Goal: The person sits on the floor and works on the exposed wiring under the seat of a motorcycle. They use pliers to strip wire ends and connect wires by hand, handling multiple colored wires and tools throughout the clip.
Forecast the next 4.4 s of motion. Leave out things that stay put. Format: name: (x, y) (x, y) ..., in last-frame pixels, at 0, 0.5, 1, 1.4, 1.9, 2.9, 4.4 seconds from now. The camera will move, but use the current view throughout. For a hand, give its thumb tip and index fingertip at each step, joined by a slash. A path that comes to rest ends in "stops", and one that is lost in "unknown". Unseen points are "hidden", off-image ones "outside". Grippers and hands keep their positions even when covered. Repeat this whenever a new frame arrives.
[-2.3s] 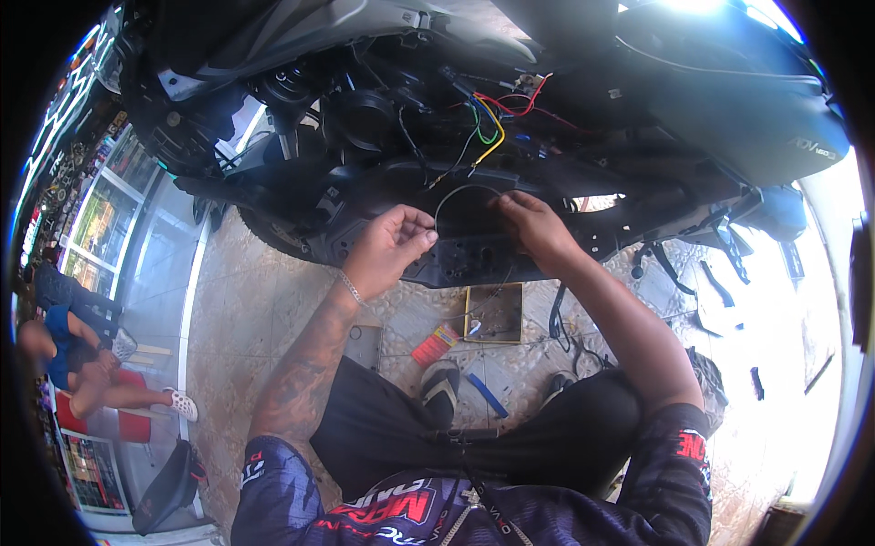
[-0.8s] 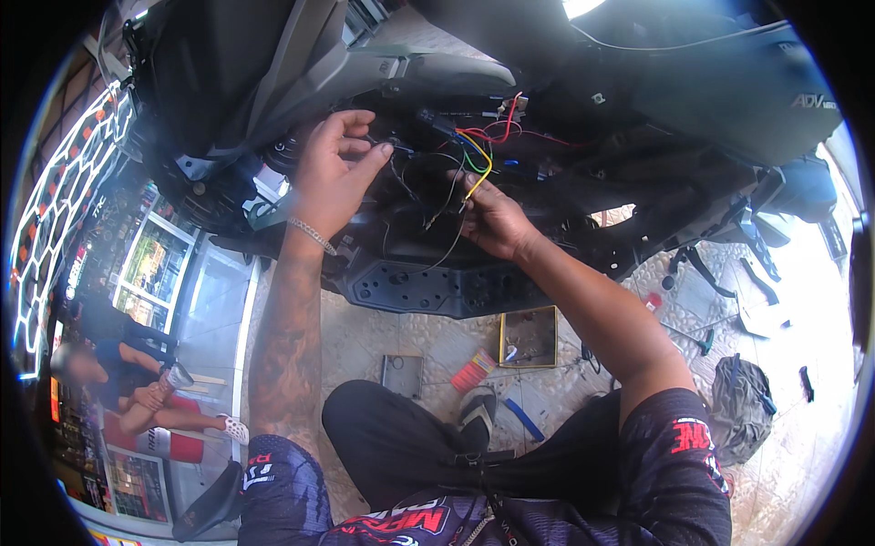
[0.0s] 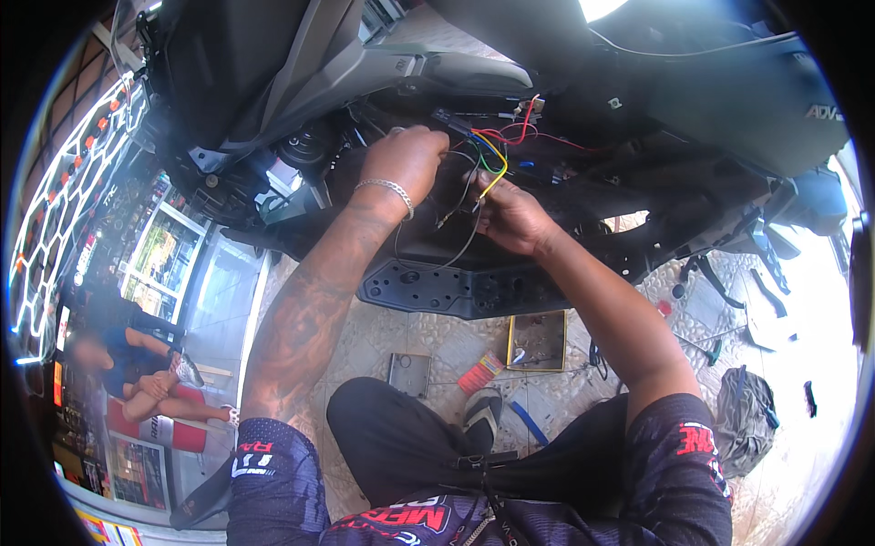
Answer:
thin gray wire: (476, 225) (456, 147) (448, 135) (436, 153) (441, 179) stops
left hand: (435, 161)/(437, 153) (365, 109)/(368, 97) (327, 121)/(324, 111) (325, 129)/(319, 124) (326, 136)/(319, 129) (327, 128)/(323, 121) (331, 129)/(316, 129)
right hand: (483, 179)/(465, 180) (530, 206)/(525, 215) (552, 194)/(550, 199) (570, 180)/(556, 172) (561, 167)/(555, 157) (565, 168)/(569, 169) (565, 166)/(570, 157)

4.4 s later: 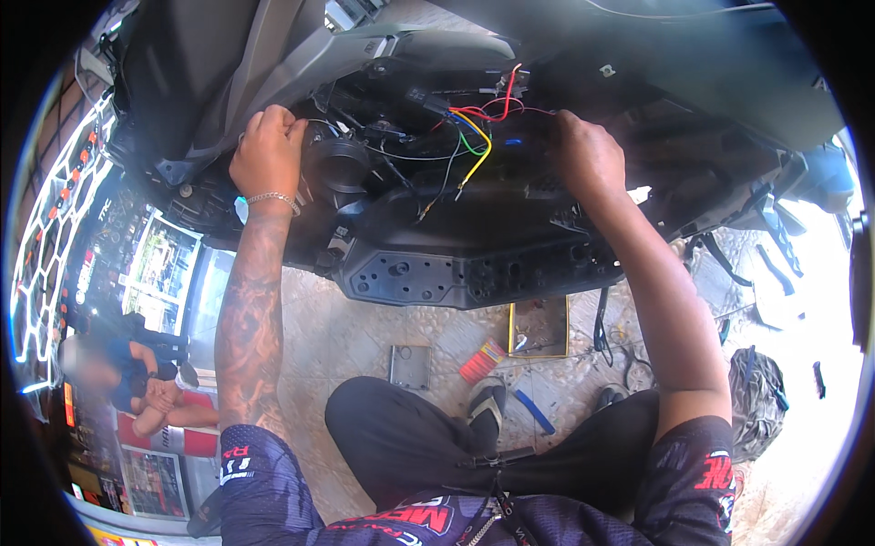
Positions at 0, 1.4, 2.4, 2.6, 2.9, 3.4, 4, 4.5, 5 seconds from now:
thin gray wire: (427, 158) (498, 302) (449, 364) (448, 346) (458, 344) (467, 350) (469, 349) (477, 355) (462, 352)
small brass ring terminal: hidden hidden (467, 284) (459, 286) (457, 302) (463, 318) (473, 298) (478, 319) (457, 297)
left hand: (302, 123)/(285, 124) (364, 215)/(350, 179) (448, 312)/(461, 318) (445, 312)/(456, 317) (451, 318)/(459, 326) (465, 327)/(471, 331) (465, 324)/(472, 325) (475, 334)/(476, 330) (459, 322)/(459, 318)
right hand: (557, 142)/(562, 131) (645, 410)/(647, 389) (490, 285)/(470, 265) (475, 284)/(463, 272) (459, 298)/(453, 291) (469, 324)/(466, 312) (480, 302)/(470, 290) (475, 307)/(478, 298) (453, 315)/(459, 299)

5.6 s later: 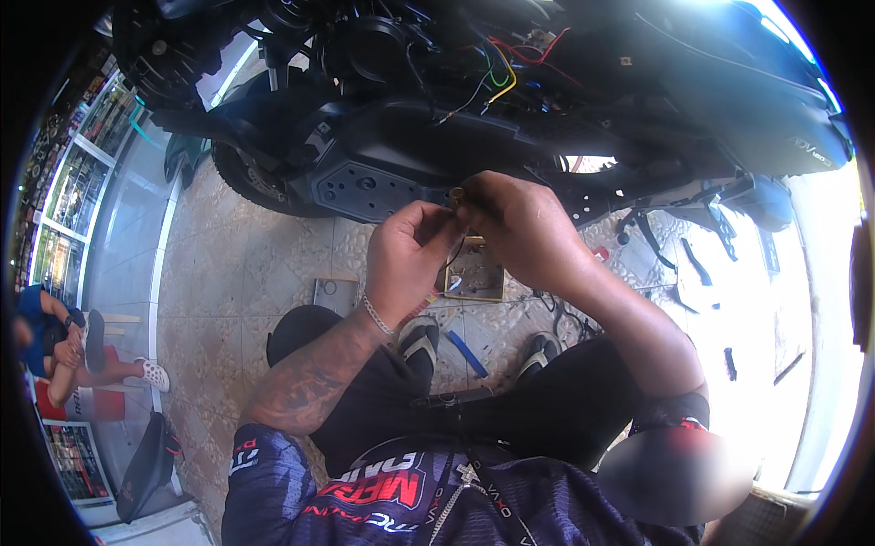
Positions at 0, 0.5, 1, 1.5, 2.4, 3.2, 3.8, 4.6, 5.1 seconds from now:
thin gray wire: (455, 255) (461, 267) (484, 291) (514, 262) (513, 298) (533, 310) (547, 331) (563, 298) (557, 320)
small brass ring terminal: (457, 197) (467, 228) (460, 217) (452, 211) (446, 205) (444, 215) (453, 230) (460, 245) (461, 242)
left hand: (457, 221)/(455, 225) (469, 233)/(463, 222) (457, 226)/(453, 218) (449, 218)/(446, 212) (436, 209)/(439, 206) (438, 224)/(443, 212) (442, 229)/(447, 222) (446, 244)/(455, 237) (445, 245)/(452, 234)
right hand: (467, 215)/(469, 202) (487, 235)/(480, 212) (470, 234)/(466, 212) (482, 215)/(475, 199) (465, 212)/(463, 200) (476, 230)/(468, 217) (479, 233)/(473, 218) (486, 256)/(479, 241) (489, 245)/(478, 224)

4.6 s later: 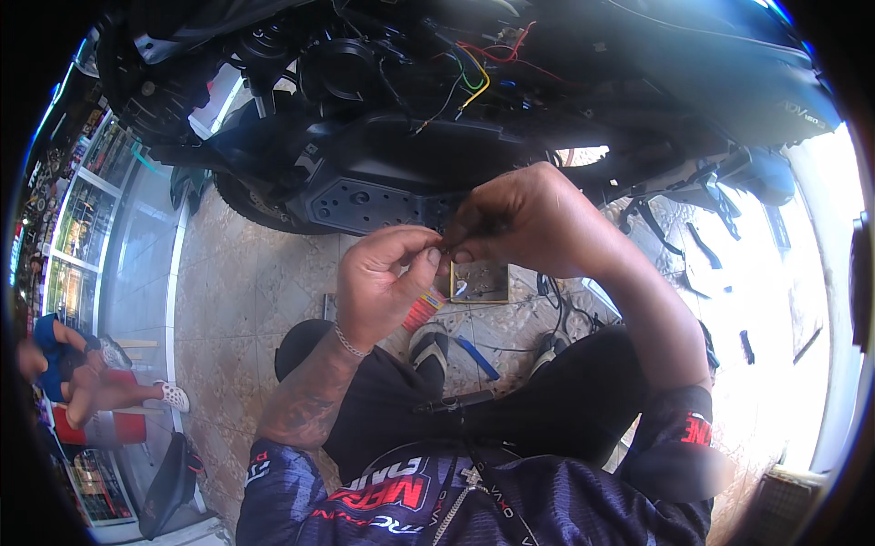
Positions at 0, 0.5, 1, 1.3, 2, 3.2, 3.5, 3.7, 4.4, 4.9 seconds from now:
thin gray wire: (550, 293) (545, 316) (538, 327) (503, 310) (452, 284) (495, 311) (519, 305) (518, 304) (537, 259) (519, 223)
small brass ring terminal: (442, 250) (443, 247) (439, 245) (425, 240) (400, 232) (451, 269) (481, 276) (479, 275) (470, 238) (425, 215)
needle-nose pliers: (574, 314) (574, 314) (574, 314) (574, 314) (574, 314) (574, 314) (565, 308) (569, 318) (511, 300) (455, 224)
left hand: (430, 250)/(439, 242) (430, 251)/(436, 239) (428, 248)/(432, 238) (386, 240)/(395, 231) (392, 227)/(404, 223) (443, 268)/(448, 261) (474, 273)/(478, 271) (473, 272)/(475, 271) (460, 238)/(469, 239) (409, 218)/(420, 216)
right hand: (464, 258)/(457, 244) (468, 247)/(456, 227) (466, 242)/(462, 229) (437, 255)/(445, 246) (618, 428)/(621, 433) (566, 319)/(570, 309) (560, 327)/(573, 308) (560, 327)/(571, 313) (509, 321)/(514, 310) (453, 238)/(455, 205)

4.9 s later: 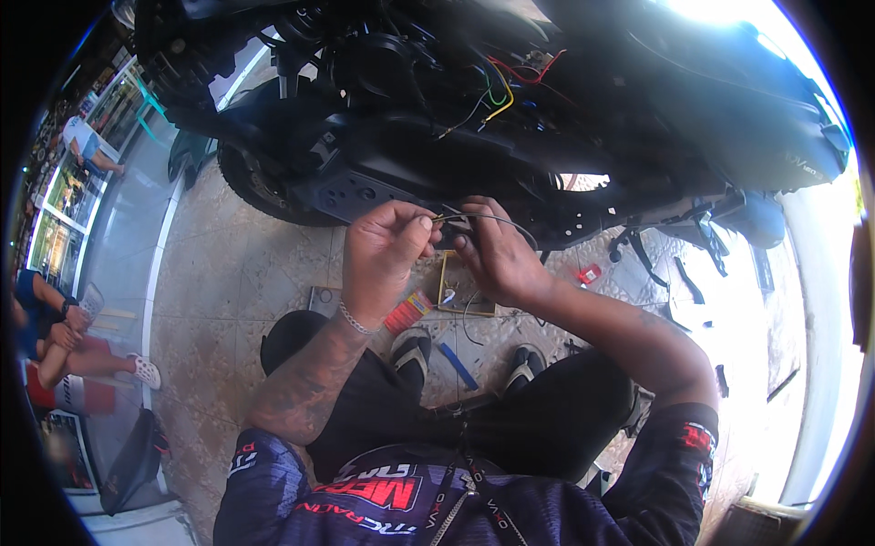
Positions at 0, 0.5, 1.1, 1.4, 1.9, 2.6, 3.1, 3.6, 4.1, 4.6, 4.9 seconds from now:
thin gray wire: (528, 238) (523, 237) (530, 239) (524, 232) (513, 223) (515, 229) (519, 235) (516, 230) (506, 229) (505, 230) (499, 223)
small brass ring terminal: (439, 218) (440, 221) (447, 227) (437, 220) (425, 217) (428, 226) (437, 234) (434, 233) (442, 240) (452, 250) (446, 247)
needle-nose pliers: (462, 231) (456, 227) (462, 236) (458, 230) (444, 234) (449, 248) (457, 257) (454, 256) (464, 253) (475, 256) (471, 257)
left hand: (424, 219)/(434, 218) (426, 222)/(437, 223) (433, 232)/(443, 232) (424, 225)/(433, 223) (411, 220)/(419, 224) (415, 228)/(422, 235) (427, 237)/(432, 244) (424, 236)/(428, 244) (437, 241)/(435, 247) (449, 255)/(443, 257) (444, 252)/(439, 254)
right hand: (459, 244)/(465, 212) (440, 240)/(446, 204) (448, 251)/(451, 221) (445, 250)/(447, 223) (434, 254)/(443, 257) (437, 264)/(438, 276) (445, 272)/(442, 271) (442, 269)/(446, 281) (456, 272)/(456, 289) (472, 275)/(483, 297) (463, 273)/(475, 287)

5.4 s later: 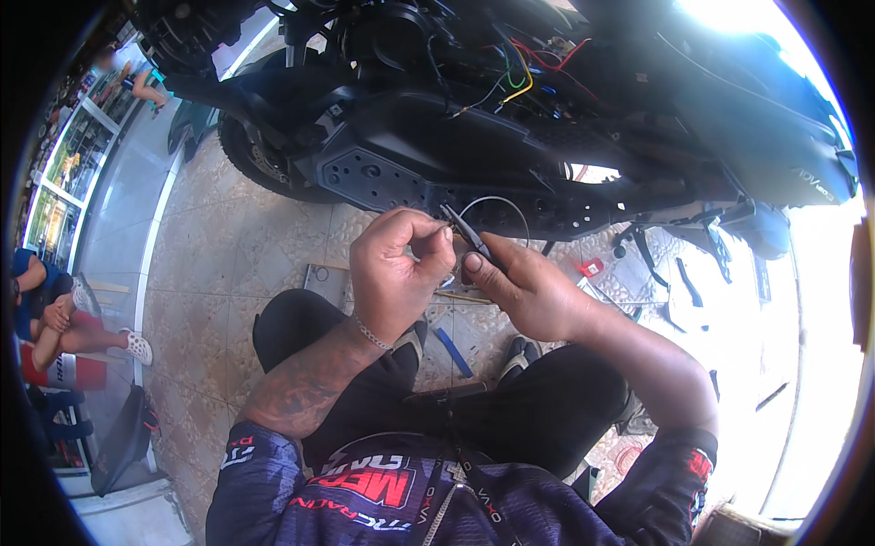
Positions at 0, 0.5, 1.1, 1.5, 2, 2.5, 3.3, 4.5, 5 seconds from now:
thin gray wire: (514, 207) (511, 198) (513, 196) (522, 204) (525, 209) (539, 221) (547, 222) (529, 215) (516, 212)
left hand: (447, 233)/(442, 232) (443, 226)/(436, 227) (436, 222)/(433, 228) (440, 226)/(439, 233) (445, 227)/(448, 232) (451, 239)/(450, 246) (447, 243)/(448, 251) (435, 223)/(440, 235) (433, 219)/(437, 233)
right hand: (467, 259)/(474, 269) (449, 255)/(458, 258) (446, 244)/(458, 253) (453, 243)/(468, 246) (464, 247)/(464, 222) (471, 247)/(471, 223) (472, 255)/(475, 235) (465, 260)/(484, 250) (465, 256)/(488, 258)

